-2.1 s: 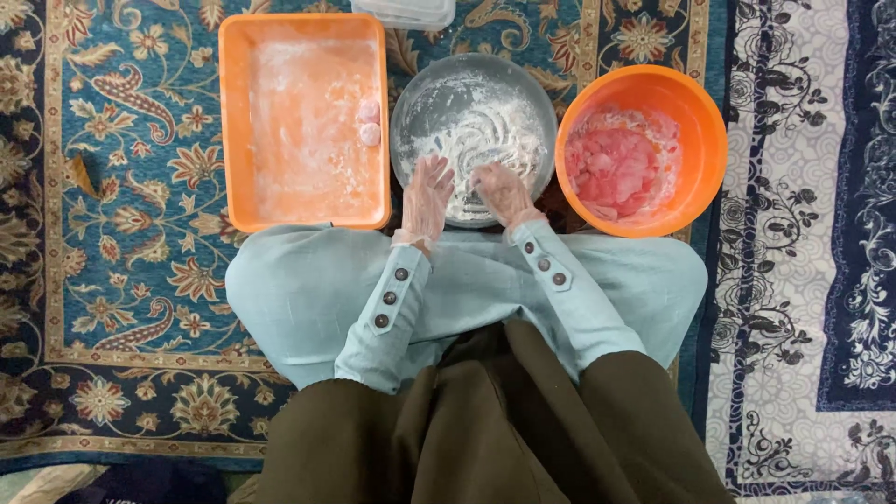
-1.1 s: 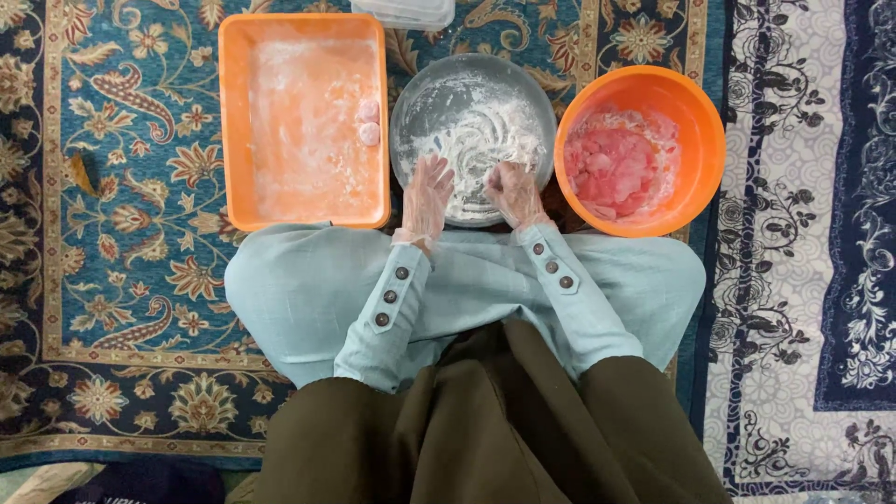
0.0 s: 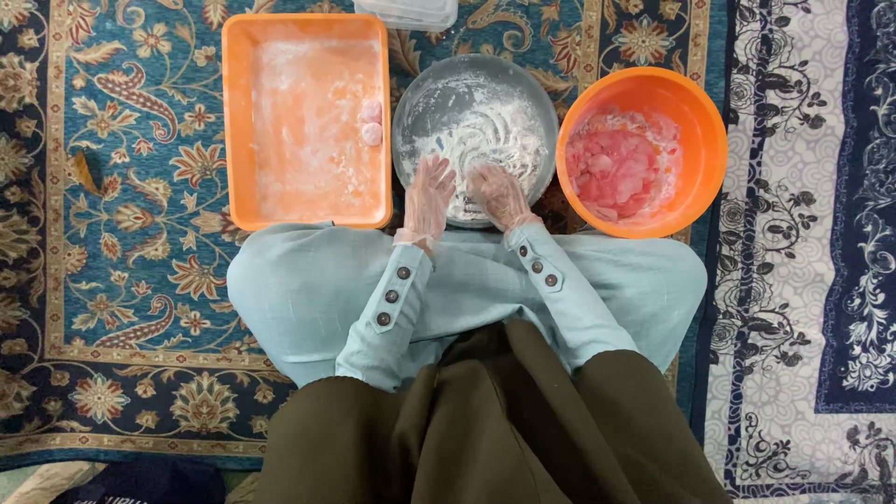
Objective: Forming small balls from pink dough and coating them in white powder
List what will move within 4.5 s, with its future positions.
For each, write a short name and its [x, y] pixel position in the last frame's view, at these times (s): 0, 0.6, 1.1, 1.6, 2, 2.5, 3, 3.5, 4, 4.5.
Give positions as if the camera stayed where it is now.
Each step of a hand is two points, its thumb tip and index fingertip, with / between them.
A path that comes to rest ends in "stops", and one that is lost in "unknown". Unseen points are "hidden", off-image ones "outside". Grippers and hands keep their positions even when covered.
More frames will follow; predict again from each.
powder-coated pink dough ball: hidden [496, 178] [494, 183] hidden hidden hidden hidden [368, 159] stops
left hand: [422, 161]/[437, 154] [421, 163]/[436, 153] [426, 161]/[440, 154] [494, 183]/[495, 172] [488, 184]/[489, 191] [362, 121]/[360, 118] [369, 160]/[367, 163] [356, 152]/[360, 159] [381, 161]/[368, 162] [349, 144]/[343, 140]
right hand: [463, 170]/[464, 182] [492, 181]/[493, 171] [487, 182]/[491, 180] [521, 179]/[521, 170] [514, 182]/[516, 176] [515, 187]/[516, 182] [506, 191]/[507, 185] [504, 192]/[504, 183] [504, 191]/[504, 184] [600, 137]/[598, 128]

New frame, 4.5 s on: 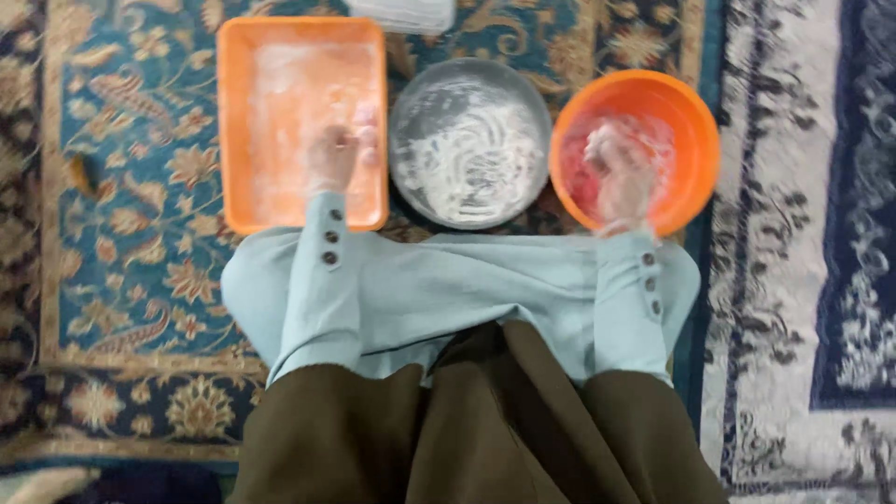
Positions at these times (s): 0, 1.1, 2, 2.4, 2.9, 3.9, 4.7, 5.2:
small piece of pink dough: hidden hidden [630, 170] [637, 171] [645, 167] [640, 163] [481, 189] [479, 193]
left hand: [354, 138]/[349, 134] [537, 166]/[539, 150] [608, 186]/[617, 174] [614, 189]/[617, 177] [630, 184]/[623, 180] [621, 153]/[633, 155] [479, 187]/[481, 180] [475, 193]/[478, 186]
right hand: [602, 145]/[600, 137] [613, 171]/[606, 173] [631, 171]/[636, 165] [635, 172]/[641, 165] [645, 167]/[649, 159] [650, 171]/[651, 150] [474, 211]/[490, 176] [482, 197]/[478, 189]

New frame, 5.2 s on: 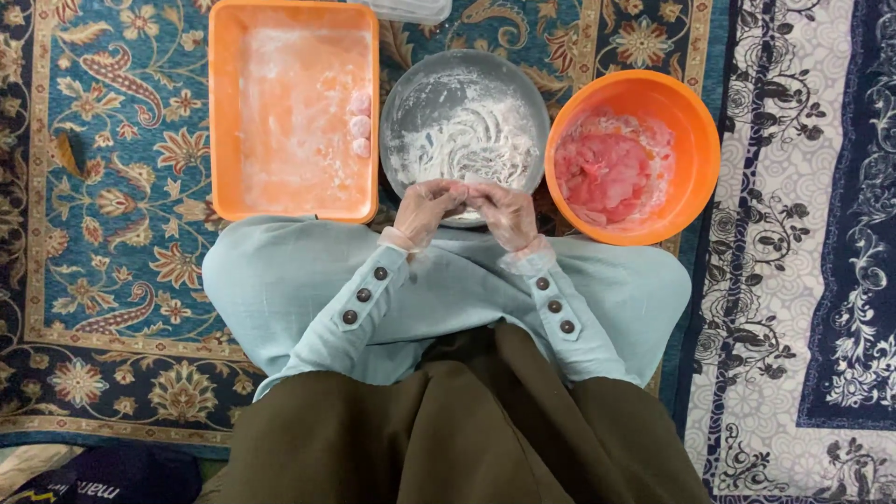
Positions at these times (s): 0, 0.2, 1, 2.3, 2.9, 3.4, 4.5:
small piece of pink dough: [466, 192] [473, 188] [480, 188] [459, 172] [468, 185] [479, 179] [459, 177]
right hand: [469, 197]/[465, 188] [478, 191]/[476, 182] [495, 185]/[498, 174] [462, 199]/[469, 156] [478, 196]/[477, 180] [495, 182]/[499, 169] [471, 214]/[478, 159]

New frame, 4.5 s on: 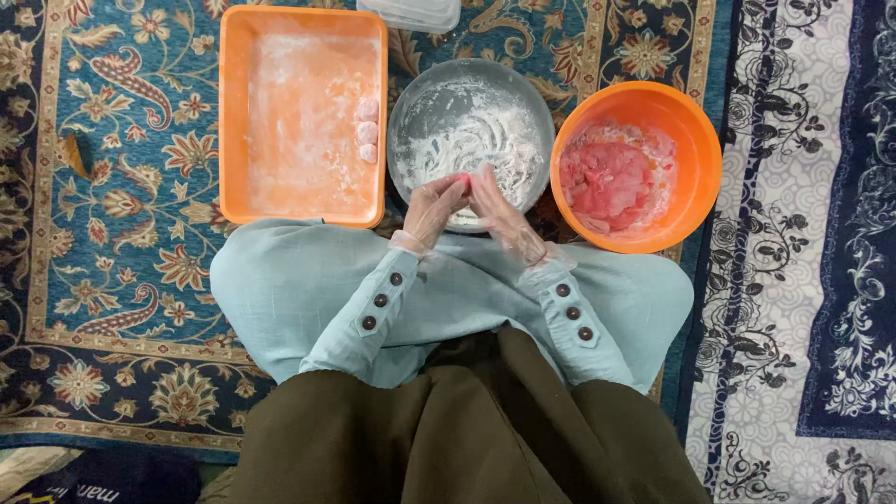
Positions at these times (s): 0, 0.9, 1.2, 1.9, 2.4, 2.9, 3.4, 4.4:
small piece of pink dough: [466, 183] [477, 196] [483, 189] [488, 183] [461, 180] [474, 194] [477, 197] [481, 186]
left hand: [467, 183]/[469, 175] [477, 193]/[477, 189] [472, 190]/[471, 186] [474, 187]/[478, 179] [468, 186]/[466, 176] [480, 195]/[485, 196] [479, 196]/[479, 192] [474, 186]/[483, 181]
right hand: [479, 219]/[486, 166] [485, 195]/[485, 186] [499, 191]/[501, 179] [504, 183]/[503, 168] [460, 230]/[473, 172] [475, 208]/[465, 182] [488, 205]/[488, 187] [491, 194]/[490, 169]

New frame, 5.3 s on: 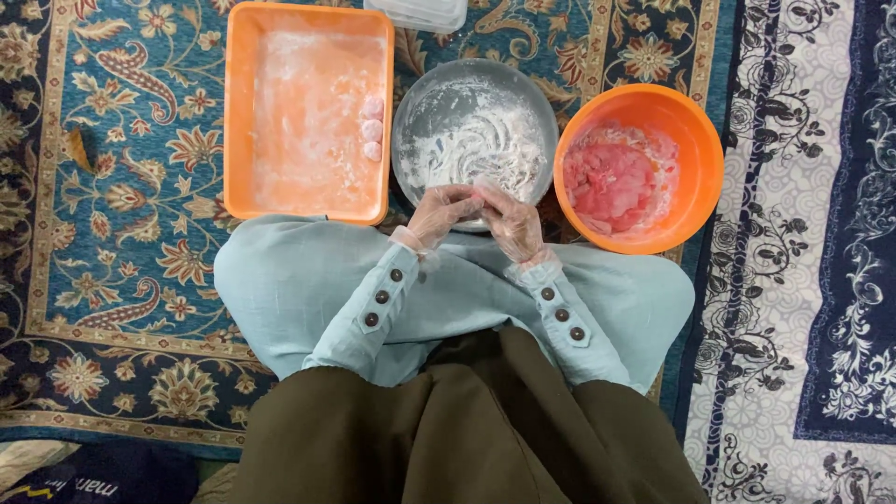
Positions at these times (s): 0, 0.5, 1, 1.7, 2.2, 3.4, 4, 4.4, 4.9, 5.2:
small piece of pink dough: [477, 193] [487, 193] [494, 187] [468, 185] [474, 195] [480, 184] [479, 201] [482, 195] [492, 187] [489, 181]
left hand: [487, 200]/[485, 190] [480, 194]/[479, 189] [475, 189]/[474, 184] [473, 189]/[472, 179] [482, 198]/[482, 190] [477, 179]/[483, 177] [490, 205]/[489, 193] [479, 194]/[479, 190] [473, 187]/[473, 184] [473, 184]/[483, 180]
right hand: [476, 209]/[473, 186] [501, 198]/[505, 183] [514, 186]/[522, 175] [480, 204]/[490, 170] [473, 209]/[472, 186] [476, 217]/[488, 165] [473, 214]/[470, 183] [490, 200]/[491, 187] [514, 188]/[519, 177] [504, 190]/[505, 168]

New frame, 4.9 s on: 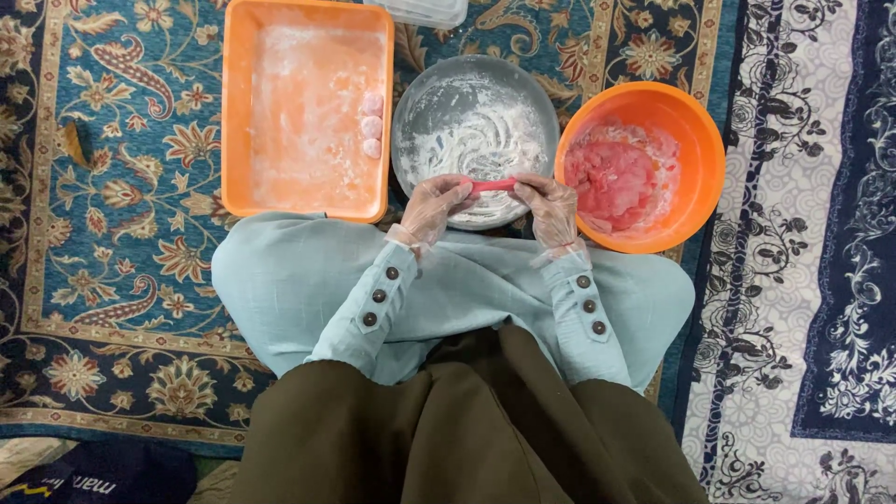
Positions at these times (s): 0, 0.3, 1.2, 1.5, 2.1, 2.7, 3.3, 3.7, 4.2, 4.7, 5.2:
small piece of pink dough: [493, 185] [490, 179] [477, 192] [486, 192] [492, 183] [463, 175] [478, 193] [489, 192] [489, 186] [469, 179] [477, 189]
left hand: [473, 184]/[473, 182] [474, 181]/[484, 177] [486, 197]/[484, 190] [479, 191]/[479, 186] [469, 180]/[473, 179] [471, 181]/[468, 172] [491, 197]/[487, 189] [479, 192]/[481, 187] [476, 184]/[482, 183] [475, 181]/[474, 171] [487, 197]/[485, 186]
right hand: [515, 185]/[519, 175] [504, 188]/[506, 165] [473, 206]/[473, 184] [493, 196]/[495, 182] [517, 183]/[520, 170] [475, 220]/[473, 171] [479, 208]/[477, 190] [503, 193]/[505, 181] [503, 187]/[505, 173] [473, 214]/[482, 166] [475, 205]/[476, 179]

